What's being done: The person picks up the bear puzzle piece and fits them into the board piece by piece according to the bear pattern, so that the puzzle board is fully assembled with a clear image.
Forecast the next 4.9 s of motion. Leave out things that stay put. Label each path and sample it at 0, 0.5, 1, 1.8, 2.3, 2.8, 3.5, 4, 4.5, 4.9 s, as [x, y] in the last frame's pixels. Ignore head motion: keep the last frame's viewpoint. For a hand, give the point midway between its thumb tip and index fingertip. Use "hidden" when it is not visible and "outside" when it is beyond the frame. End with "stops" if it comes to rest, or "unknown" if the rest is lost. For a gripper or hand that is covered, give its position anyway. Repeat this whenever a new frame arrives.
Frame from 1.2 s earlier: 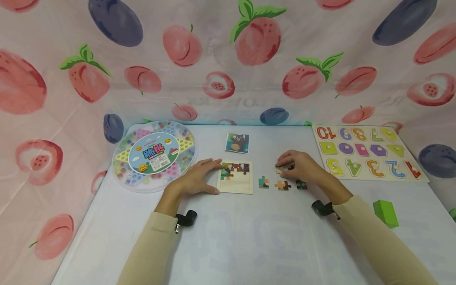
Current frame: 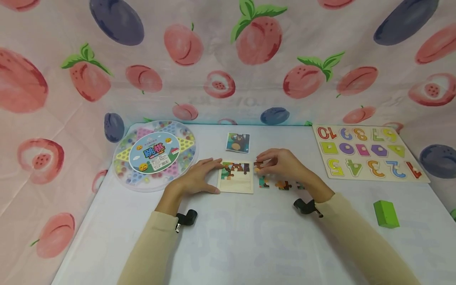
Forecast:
brown and tan bear chest puzzle piece: [259, 167] [239, 171] [234, 174] stops
right hand: [258, 167] [239, 173] [234, 176] [235, 176] [237, 176] [237, 176] [253, 165] [284, 155] [295, 157] [294, 165]

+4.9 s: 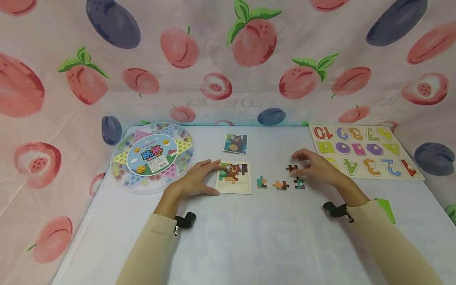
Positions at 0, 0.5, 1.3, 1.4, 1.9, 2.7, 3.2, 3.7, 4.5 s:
dark brown and teal edge puzzle piece: [292, 169] [293, 168] [293, 166] [293, 164] [287, 159] [256, 164] [244, 169] [242, 173] [242, 174]
right hand: [292, 165] [291, 168] [289, 168] [290, 166] [285, 162] [257, 165] [244, 170] [241, 177] [241, 178]

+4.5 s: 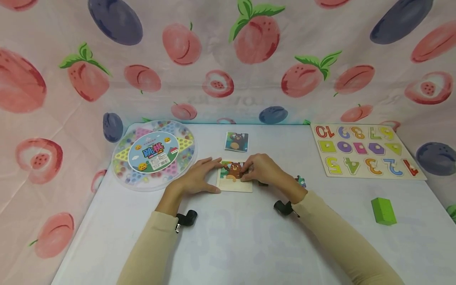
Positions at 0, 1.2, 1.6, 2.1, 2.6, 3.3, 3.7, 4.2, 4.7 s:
teal and tan corner puzzle piece: [263, 182] [263, 182] [263, 182] [263, 182] [263, 181] [262, 181] [263, 180] [257, 173] [247, 179]
right hand: [242, 176] [247, 173] [258, 169] [266, 178] [264, 181] [264, 184] [263, 182] [259, 176] [248, 179]

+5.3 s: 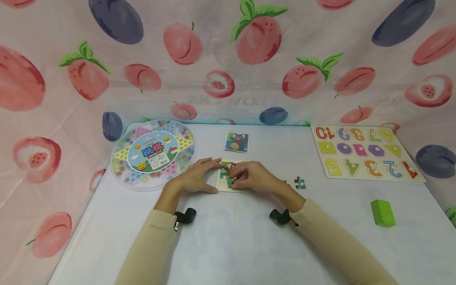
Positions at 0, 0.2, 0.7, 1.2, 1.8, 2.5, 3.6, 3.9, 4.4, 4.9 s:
right hand: [232, 182] [230, 183] [226, 183] [225, 184] [225, 184] [225, 184] [268, 175] [280, 177] [282, 184] [282, 185]

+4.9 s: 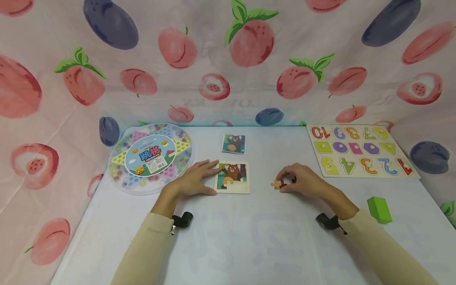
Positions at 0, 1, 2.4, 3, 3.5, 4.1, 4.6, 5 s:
tan and brown bear belly puzzle piece: [279, 184] [275, 178] [251, 183] [232, 183] stops
right hand: [279, 185] [277, 180] [253, 185] [234, 184] stops

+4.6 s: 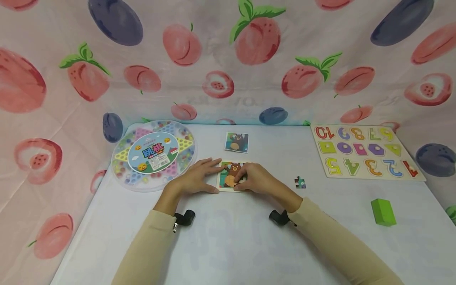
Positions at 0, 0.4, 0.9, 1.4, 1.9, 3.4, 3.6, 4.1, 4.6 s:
teal and dark corner puzzle piece: [300, 183] [300, 183] [300, 183] [300, 183] [300, 183] [300, 183] [300, 183] [298, 179] [285, 175]
right hand: [236, 186] [236, 186] [242, 184] [275, 172] [297, 179] [299, 183] [299, 183] [297, 180] [286, 177]

